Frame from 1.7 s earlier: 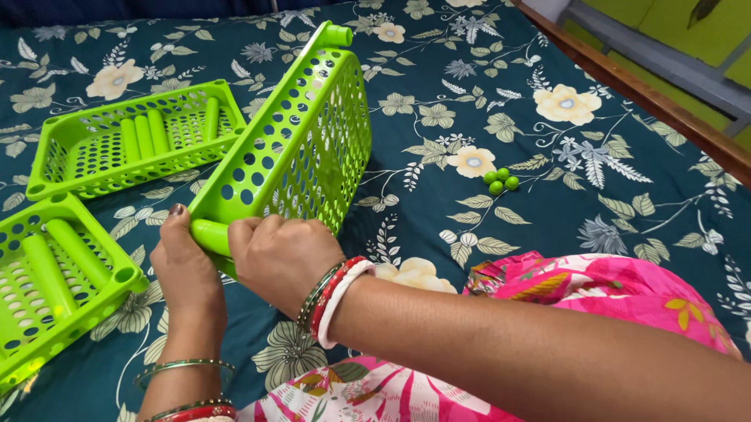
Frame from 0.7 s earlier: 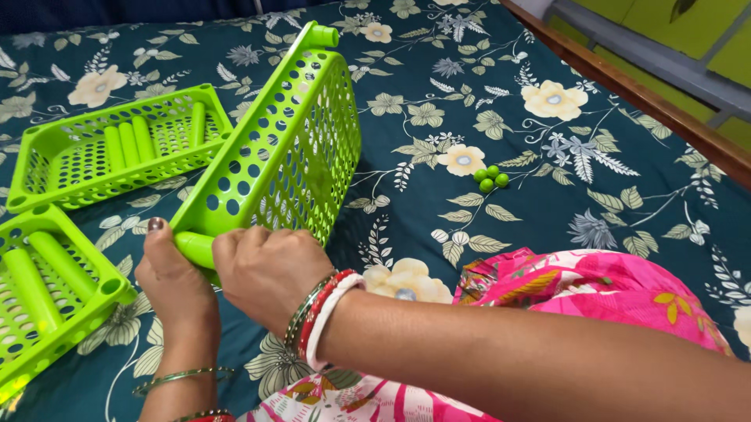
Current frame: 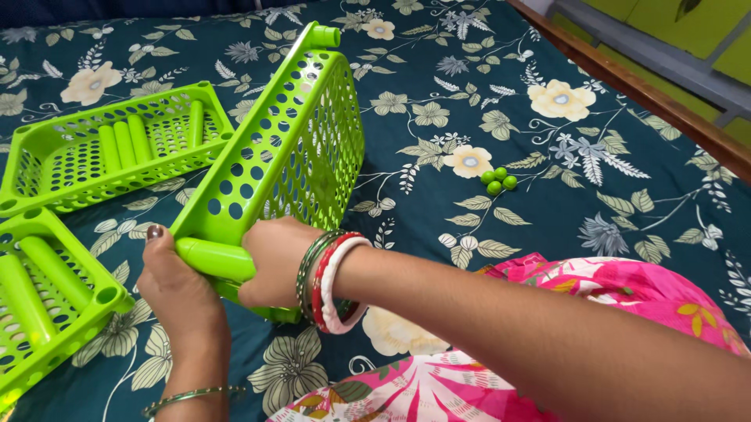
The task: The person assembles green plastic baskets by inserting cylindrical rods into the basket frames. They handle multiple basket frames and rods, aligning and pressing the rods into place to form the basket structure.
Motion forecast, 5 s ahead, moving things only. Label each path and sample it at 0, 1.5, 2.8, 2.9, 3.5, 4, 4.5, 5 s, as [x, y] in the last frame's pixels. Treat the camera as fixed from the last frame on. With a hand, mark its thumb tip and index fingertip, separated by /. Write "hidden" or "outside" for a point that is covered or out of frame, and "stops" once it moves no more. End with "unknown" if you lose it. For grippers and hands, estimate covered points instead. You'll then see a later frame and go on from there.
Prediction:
green cylindrical plastic rod: [224, 260] [231, 264] [242, 264] [243, 263] [229, 247] [242, 238] [229, 228] [232, 239]
left hand: [152, 231]/[195, 246] [152, 233]/[195, 236] [163, 230]/[201, 247] [162, 229]/[199, 247] [142, 216]/[187, 225] [183, 216]/[200, 202] [167, 218]/[193, 200] [165, 217]/[191, 201]
right hand: [248, 295]/[266, 272] [232, 310]/[270, 268] [270, 300]/[289, 260] [269, 302]/[294, 267] [249, 307]/[267, 226] [271, 287]/[274, 222] [241, 287]/[247, 209] [220, 249]/[244, 247]

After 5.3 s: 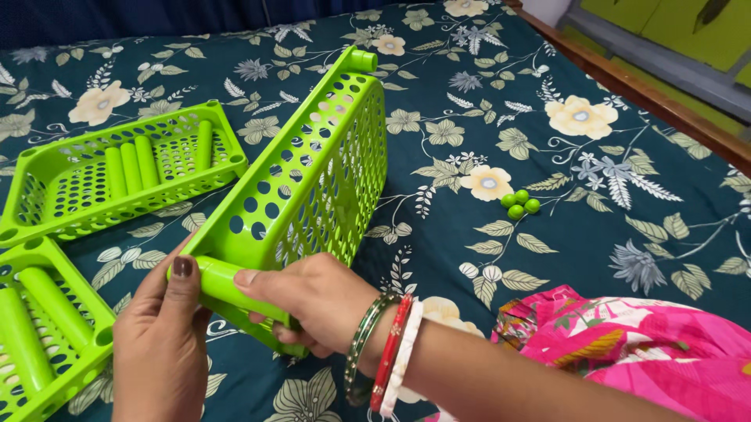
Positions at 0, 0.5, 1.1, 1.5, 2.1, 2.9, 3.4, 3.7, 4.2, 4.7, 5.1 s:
green perforated plastic basket: [303, 188] [306, 183] [301, 188] [308, 187] [303, 193] [316, 193] [311, 193] [319, 190] [313, 195] stops
left hand: [177, 263]/[204, 239] [172, 256]/[205, 236] [172, 259]/[196, 235] [180, 257]/[185, 244] [188, 267]/[184, 248] [194, 272]/[199, 253] [190, 274]/[194, 258] [197, 278]/[203, 261] [195, 277]/[199, 263] [187, 276]/[195, 260] [185, 275]/[192, 261]
right hand: [245, 279]/[267, 327] [244, 324]/[287, 295] [241, 297]/[283, 324] [279, 293]/[293, 279] [227, 305]/[251, 306] [242, 315]/[282, 290] [257, 319]/[271, 272] [261, 312]/[292, 284] [239, 285]/[274, 288] [234, 307]/[275, 284] [235, 265]/[244, 315]

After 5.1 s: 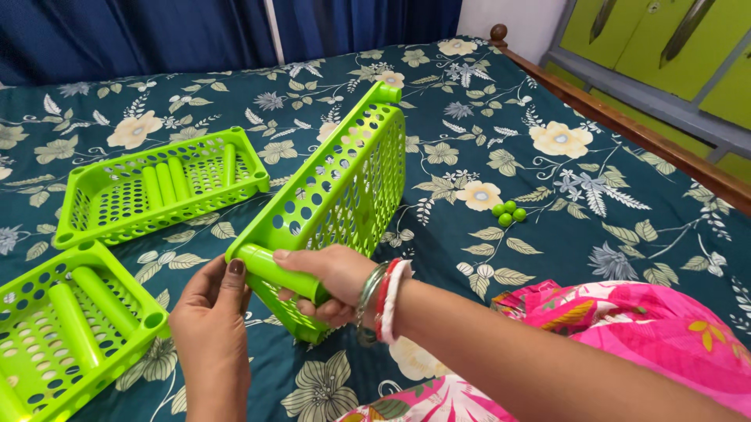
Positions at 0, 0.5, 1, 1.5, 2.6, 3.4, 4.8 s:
right hand: [278, 254]/[282, 297] [281, 291]/[312, 271] [271, 268]/[305, 268] [286, 289]/[319, 270] [277, 272]/[286, 291] [304, 285]/[321, 267] [271, 286]/[303, 296]

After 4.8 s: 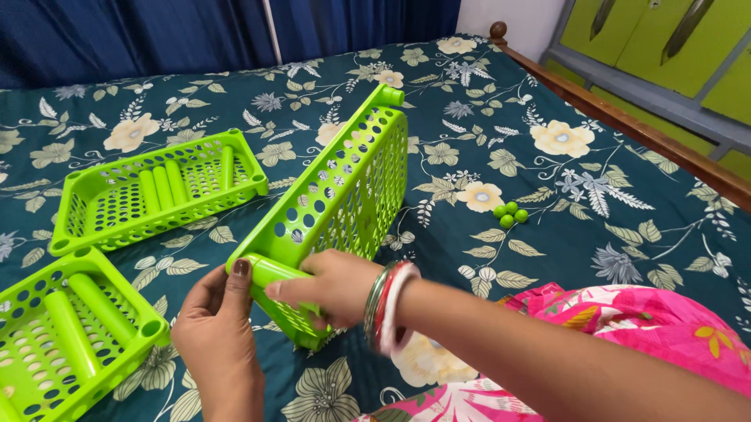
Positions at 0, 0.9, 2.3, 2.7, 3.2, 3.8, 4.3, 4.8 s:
left hand: [241, 265]/[239, 263] [243, 264]/[240, 261] [235, 265]/[237, 262] [236, 263]/[237, 262] [231, 261]/[233, 260] [226, 262]/[230, 261] stops
right hand: [268, 292]/[300, 301] [287, 277]/[300, 313] [300, 301]/[317, 286] [289, 281]/[293, 316] [286, 308]/[305, 271] [273, 300]/[301, 282] [274, 283]/[295, 301] [277, 311]/[311, 287]

